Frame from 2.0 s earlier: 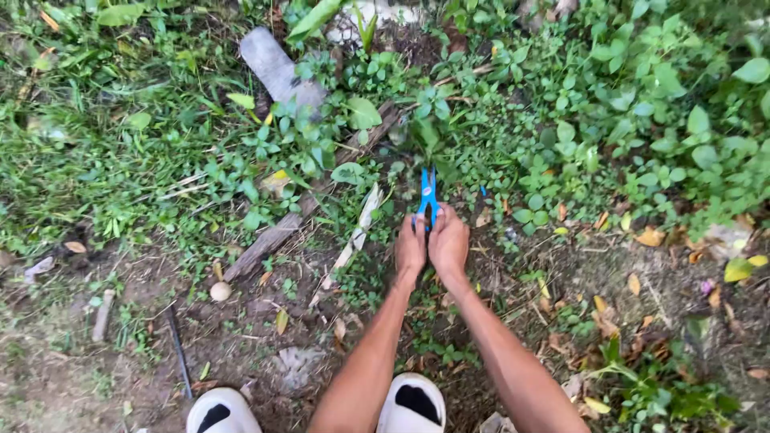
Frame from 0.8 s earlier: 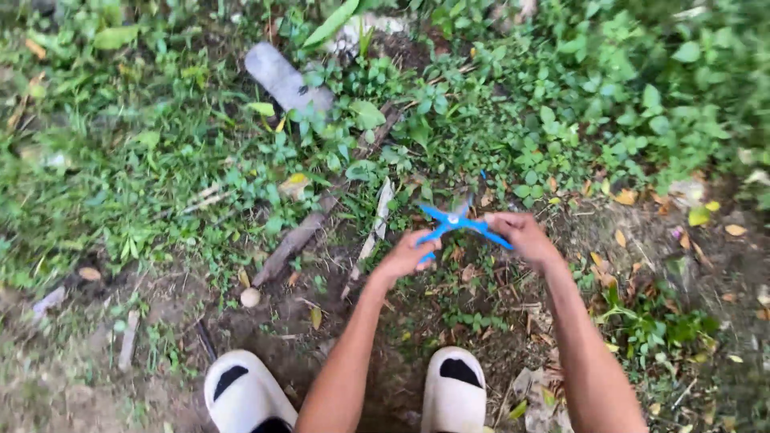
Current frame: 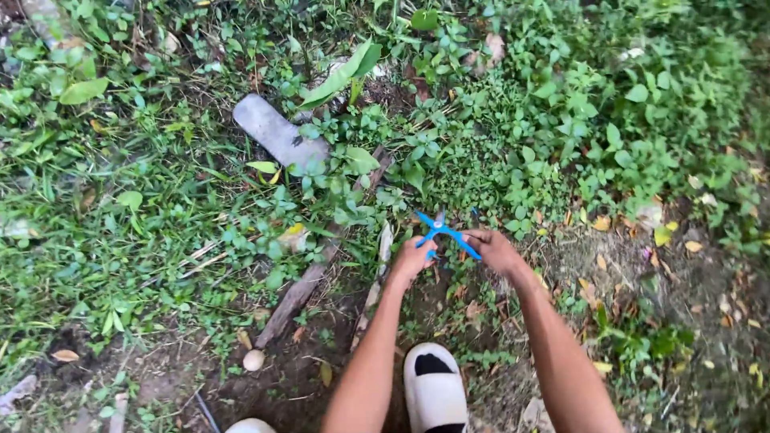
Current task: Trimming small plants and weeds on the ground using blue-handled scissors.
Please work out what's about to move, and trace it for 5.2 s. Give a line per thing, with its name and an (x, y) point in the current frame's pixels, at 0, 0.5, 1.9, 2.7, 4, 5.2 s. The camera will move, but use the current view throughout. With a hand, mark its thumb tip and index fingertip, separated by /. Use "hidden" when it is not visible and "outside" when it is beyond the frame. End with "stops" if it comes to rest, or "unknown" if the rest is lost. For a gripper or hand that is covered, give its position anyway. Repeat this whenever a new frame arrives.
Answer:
blue-handled scissors: (438, 226) (441, 218) (294, 222) (303, 252) (332, 180) (276, 177)
left hand: (432, 243)/(434, 248) (436, 243)/(437, 245) (311, 243)/(311, 240) (300, 286)/(302, 282) (338, 200)/(338, 202) (286, 204)/(282, 209)
right hand: (463, 238)/(458, 235) (474, 229)/(462, 227) (332, 242)/(319, 233) (354, 247)/(334, 241) (363, 209)/(353, 194) (310, 207)/(300, 194)

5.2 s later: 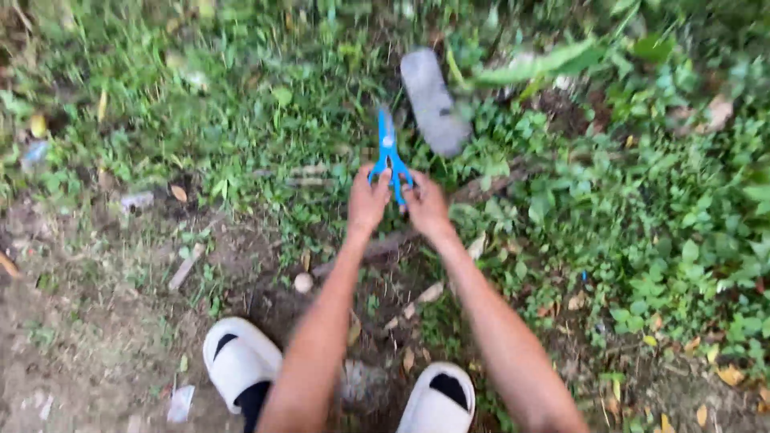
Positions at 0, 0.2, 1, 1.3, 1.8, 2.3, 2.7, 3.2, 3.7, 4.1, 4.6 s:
blue-handled scissors: (387, 144) (411, 177) (431, 225) (427, 214) (438, 158) (455, 148) (450, 172) (458, 132) (490, 137) (498, 115) (501, 124)
left hand: (383, 175)/(377, 178) (380, 198)/(379, 197) (398, 235)/(394, 244) (402, 216)/(399, 224) (417, 172)/(414, 179) (430, 157)/(431, 157) (430, 187)/(427, 190) (444, 157)/(445, 160) (463, 148)/(459, 153) (487, 130)/(484, 132) (483, 157)/(481, 155)
right hand: (403, 189)/(400, 172) (452, 211)/(445, 194) (472, 262)/(468, 250) (454, 255)/(458, 239) (467, 185)/(468, 181) (491, 168)/(491, 154) (464, 208)/(464, 196) (460, 186)/(463, 166) (516, 174)/(513, 164) (511, 153)/(504, 147) (504, 173)/(507, 153)

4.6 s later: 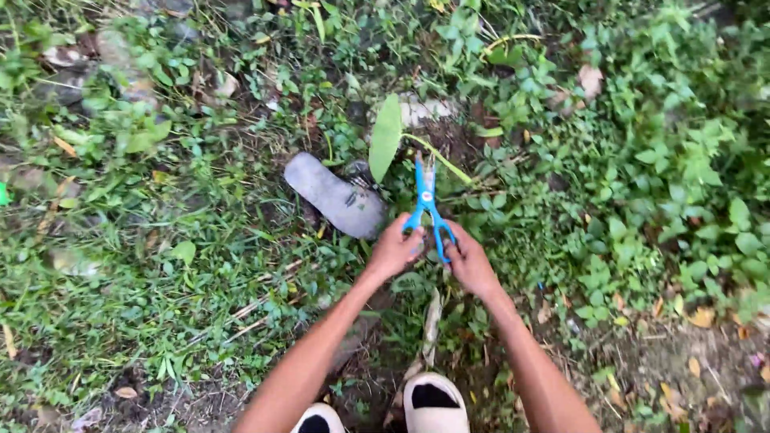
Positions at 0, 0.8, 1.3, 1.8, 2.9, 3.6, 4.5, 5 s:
blue-handled scissors: (426, 198) (513, 338) (534, 276) (537, 275) (563, 239) (540, 273) (505, 291) (532, 284)
left hand: (423, 232)/(420, 230) (485, 350)/(482, 350) (525, 295)/(516, 294) (526, 301)/(527, 304) (561, 264)/(551, 263) (532, 297)/(526, 295) (509, 310)/(510, 317) (519, 306)/(518, 312)
right hand: (447, 243)/(442, 223) (551, 384)/(539, 361) (553, 323)/(546, 313) (587, 280)/(573, 275) (582, 269)/(579, 258) (557, 319)/(552, 298) (553, 311)/(545, 302) (578, 300)/(566, 292)

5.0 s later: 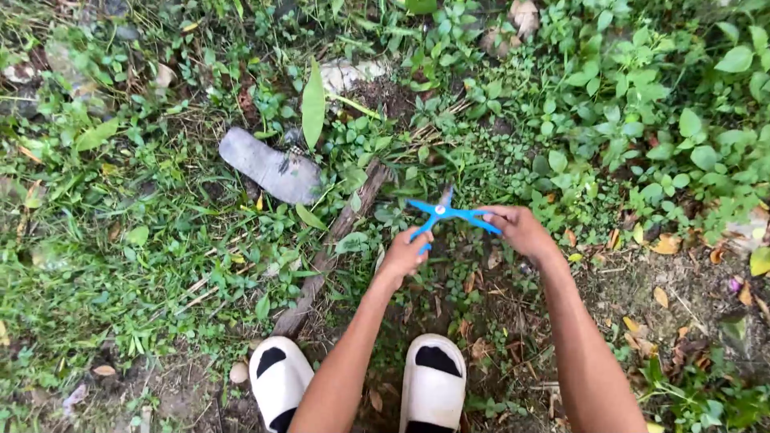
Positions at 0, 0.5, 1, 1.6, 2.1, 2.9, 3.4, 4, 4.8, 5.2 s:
blue-handled scissors: (439, 212) (454, 189) (468, 237) (520, 248) (538, 245) (517, 234) (528, 222) (543, 207) (568, 238) (605, 230)
left hand: (428, 235)/(430, 242) (453, 210)/(448, 216) (445, 252)/(444, 257) (496, 262)/(491, 269) (509, 255)/(501, 261) (492, 249)/(489, 254) (502, 237)/(497, 244) (532, 232)/(527, 236) (550, 258)/(546, 260) (577, 234)/(567, 239)
right hand: (484, 219)/(474, 214) (468, 232)/(468, 215) (508, 270)/(501, 258) (557, 281)/(549, 274) (585, 273)/(583, 260) (563, 259)/(554, 248) (574, 257)/(566, 244) (549, 261)/(554, 241) (579, 287)/(583, 273) (633, 274)/(631, 262)

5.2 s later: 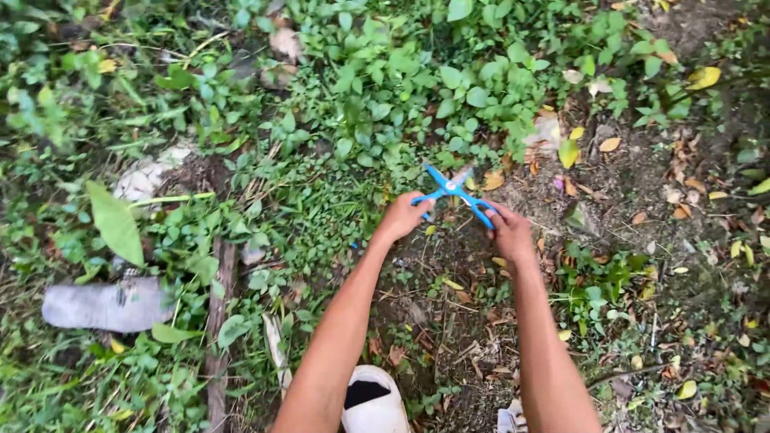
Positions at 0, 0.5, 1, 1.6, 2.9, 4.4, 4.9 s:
blue-handled scissors: (451, 188) (409, 178) (251, 216) (218, 230) (383, 106) (476, 174) (512, 168)
left hand: (432, 202)/(429, 209) (394, 202)/(387, 203) (234, 251)/(232, 265) (193, 287)/(184, 284) (385, 129)/(376, 143) (464, 192)/(462, 197) (486, 185)/(482, 191)
right hand: (488, 213)/(484, 203) (458, 209)/(448, 188) (336, 223)/(327, 207) (315, 213)/(326, 202) (450, 96)/(434, 95) (512, 186)/(503, 180) (553, 190)/(539, 181)

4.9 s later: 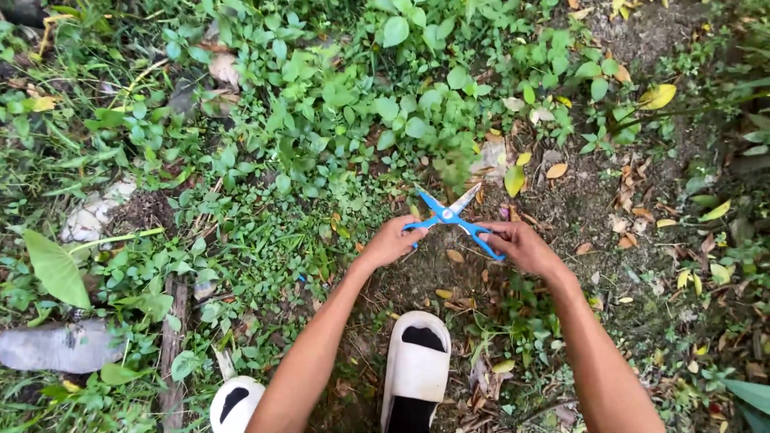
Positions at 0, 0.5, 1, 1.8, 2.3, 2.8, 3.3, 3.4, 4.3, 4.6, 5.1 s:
blue-handled scissors: (446, 215) (448, 186) (446, 150) (402, 152) (380, 194) (378, 204) (354, 212) (343, 214) (352, 183) (327, 171) (310, 182)
left hand: (424, 231)/(423, 235) (446, 212)/(444, 218) (442, 168)/(440, 174) (404, 173)/(401, 177) (382, 212)/(384, 218) (368, 230)/(369, 236) (346, 236)/(349, 242) (338, 240)/(341, 246) (341, 205)/(343, 212) (339, 188)/(340, 189) (323, 206)/(325, 210)
right hand: (482, 238)/(471, 227) (465, 220)/(463, 205) (460, 188)/(462, 173) (421, 192)/(415, 175) (424, 211)/(415, 197) (422, 201)/(412, 196) (401, 207)/(387, 200) (389, 209)/(378, 205) (398, 184)/(386, 180) (355, 197)/(348, 183) (335, 206)/(334, 194)

